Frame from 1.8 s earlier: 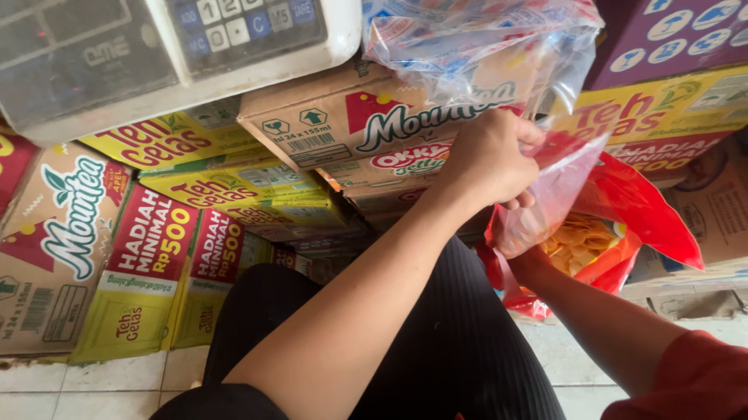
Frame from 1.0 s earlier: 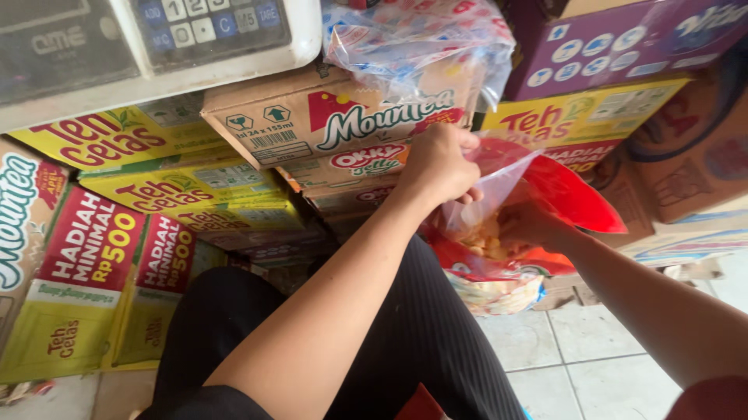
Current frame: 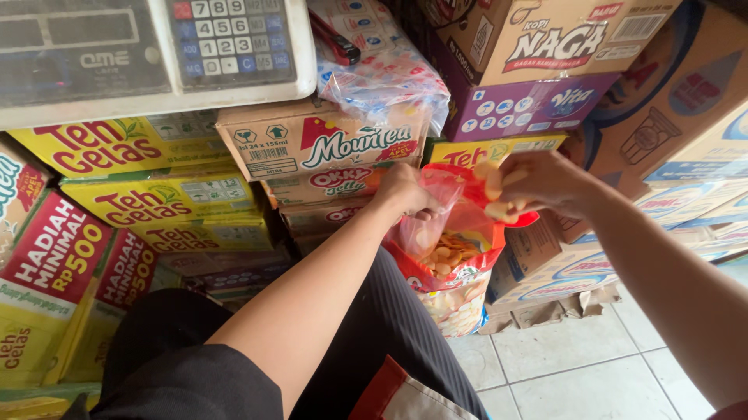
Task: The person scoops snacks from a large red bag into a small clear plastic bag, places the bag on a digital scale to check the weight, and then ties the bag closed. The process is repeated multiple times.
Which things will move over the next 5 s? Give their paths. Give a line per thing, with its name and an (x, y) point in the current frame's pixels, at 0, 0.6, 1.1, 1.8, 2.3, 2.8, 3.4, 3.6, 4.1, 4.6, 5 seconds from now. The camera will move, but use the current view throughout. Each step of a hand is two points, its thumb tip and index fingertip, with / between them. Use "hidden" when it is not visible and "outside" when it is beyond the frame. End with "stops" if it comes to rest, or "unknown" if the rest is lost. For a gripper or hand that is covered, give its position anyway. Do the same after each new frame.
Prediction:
small clear plastic bag: (428, 216) (438, 221) (434, 224) (431, 222) (434, 222) (433, 224) (431, 217) (430, 215) (419, 199) (426, 201) (427, 207)
handful of round crackers: (496, 192) (475, 153) (469, 173) (471, 169) (468, 186) (466, 191) (450, 175) hidden hidden hidden hidden
left hand: (442, 207)/(434, 197) (463, 196)/(454, 172) (464, 199)/(459, 179) (455, 196)/(444, 171) (460, 203)/(454, 180) (456, 203)/(449, 176) (451, 198)/(440, 166) (448, 197)/(438, 169) (423, 181)/(423, 170) (421, 189)/(420, 169) (417, 199)/(412, 175)
right hand: (502, 197)/(497, 181) (463, 183)/(474, 161) (469, 201)/(472, 176) (467, 201)/(465, 180) (472, 204)/(444, 187) (473, 205)/(438, 195) (441, 154)/(440, 162) (447, 168)/(441, 161) (461, 178)/(456, 174) (438, 252)/(433, 239) (439, 257)/(432, 241)

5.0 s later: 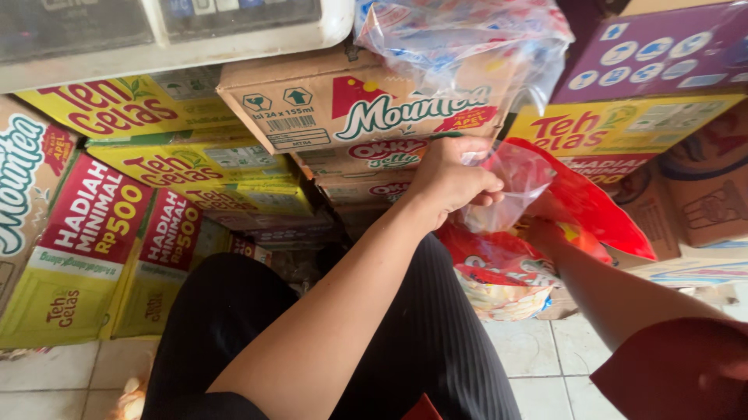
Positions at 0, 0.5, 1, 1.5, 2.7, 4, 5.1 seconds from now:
small clear plastic bag: (506, 192) (505, 198) (508, 202) (514, 202) (486, 196) (505, 213) (506, 208)
handful of round crackers: hidden hidden hidden hidden (532, 210) (549, 151) hidden
left hand: (493, 183)/(491, 148) (492, 188)/(488, 153) (495, 194)/(489, 156) (501, 196)/(499, 156) (477, 183)/(481, 167) (538, 179)/(543, 150) (535, 176)/(542, 149)
right hand: (509, 234)/(503, 214) (496, 216)/(492, 197) (490, 212)/(486, 194) (479, 216)/(473, 200) (539, 228)/(534, 193) (546, 175)/(559, 125) (555, 168)/(539, 151)

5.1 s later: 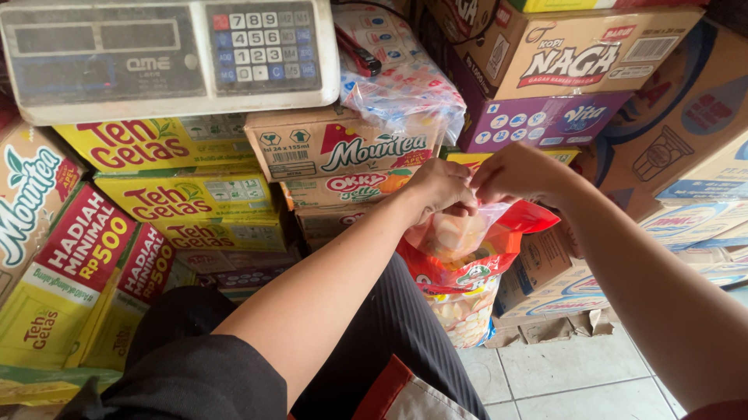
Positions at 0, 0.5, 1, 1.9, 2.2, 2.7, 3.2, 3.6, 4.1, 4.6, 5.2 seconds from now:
small clear plastic bag: (456, 230) (445, 222) (448, 221) (453, 219) (451, 217) (447, 219) (447, 216) (445, 217) (440, 219) (438, 219) (461, 218)
handful of round crackers: hidden hidden hidden hidden hidden hidden hidden hidden (472, 242) (499, 220) (500, 139)
left hand: (473, 203)/(476, 185) (450, 197)/(451, 174) (444, 198)/(447, 176) (444, 197)/(450, 173) (442, 194)/(446, 173) (438, 195)/(442, 171) (438, 193)/(442, 169) (440, 193)/(443, 169) (436, 192)/(438, 172) (443, 193)/(445, 182) (477, 186)/(479, 177)
right hand: (487, 197)/(474, 186) (504, 201)/(499, 200) (466, 255)/(463, 257) (418, 257)/(408, 250) (408, 259)/(401, 251) (411, 264)/(407, 255) (415, 266)/(412, 257) (438, 267)/(436, 260) (475, 252)/(467, 241) (497, 216)/(488, 203) (502, 145)/(507, 127)

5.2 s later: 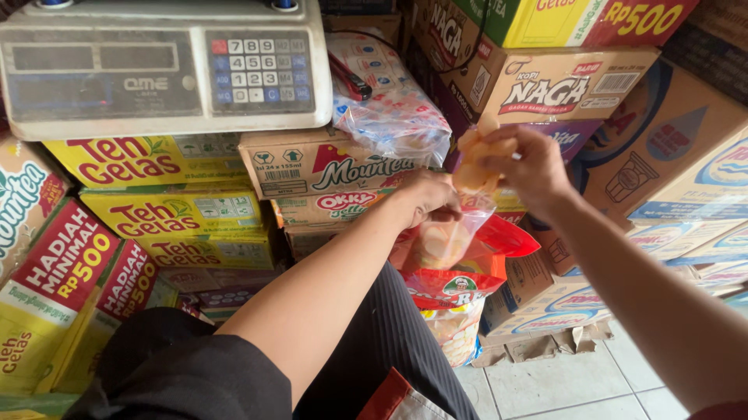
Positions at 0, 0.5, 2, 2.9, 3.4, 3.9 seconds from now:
small clear plastic bag: (444, 237) (448, 235) (460, 234) (498, 146) outside outside
handful of round crackers: (480, 160) (478, 196) hidden hidden hidden hidden
left hand: (459, 205)/(461, 197) (465, 200)/(468, 191) (483, 200)/(485, 192) (550, 37)/(553, 43) outside outside
right hand: (482, 166)/(486, 148) (472, 205)/(462, 188) (478, 184)/(483, 190) (512, 104)/(503, 92) outside outside

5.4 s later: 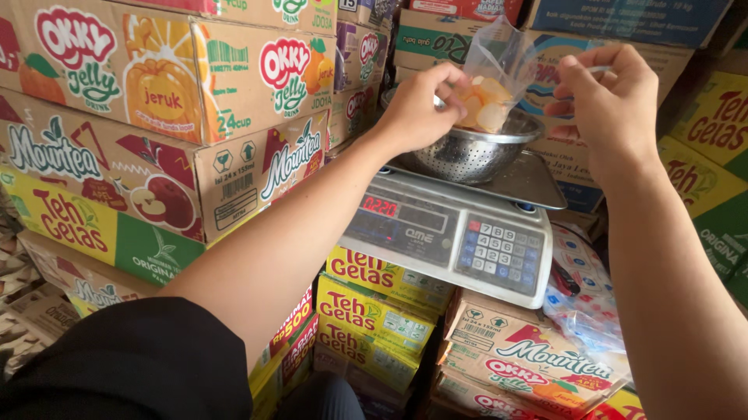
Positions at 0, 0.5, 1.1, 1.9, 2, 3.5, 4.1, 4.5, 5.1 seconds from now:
left hand: (463, 110)/(465, 86) (502, 74)/(481, 96) (477, 58)/(472, 91) (463, 81)/(462, 112) (472, 102)/(461, 111) outside/(741, 408) outside outside outside
right hand: (565, 62)/(573, 65) (503, 81)/(500, 68) (484, 91)/(491, 95) (523, 81)/(508, 67) (548, 85)/(540, 67) outside outside outside outside

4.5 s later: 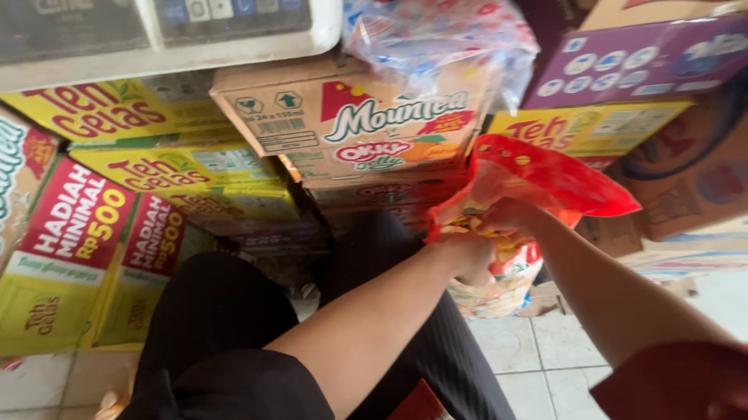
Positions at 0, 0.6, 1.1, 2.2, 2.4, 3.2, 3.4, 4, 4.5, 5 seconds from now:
large red snack bag: (508, 228) (512, 227) (507, 230) (507, 237) (505, 236) (472, 343) stops
handful of round crackers: hidden hidden hidden (489, 243) (498, 225) (540, 164) (530, 153) (324, 38) outside outside
left hand: (485, 282)/(477, 271) (477, 250)/(465, 249) (471, 236)/(463, 234) (476, 212)/(470, 221) (466, 195)/(475, 207) (508, 120)/(540, 125) (495, 117)/(531, 119) outside outside outside
right hand: (478, 231)/(481, 230) (450, 249)/(449, 243) (442, 247)/(440, 240) (483, 235)/(485, 226) (501, 217)/(501, 209) (570, 133)/(549, 140) (561, 131)/(550, 128) outside outside (8, 45)/outside

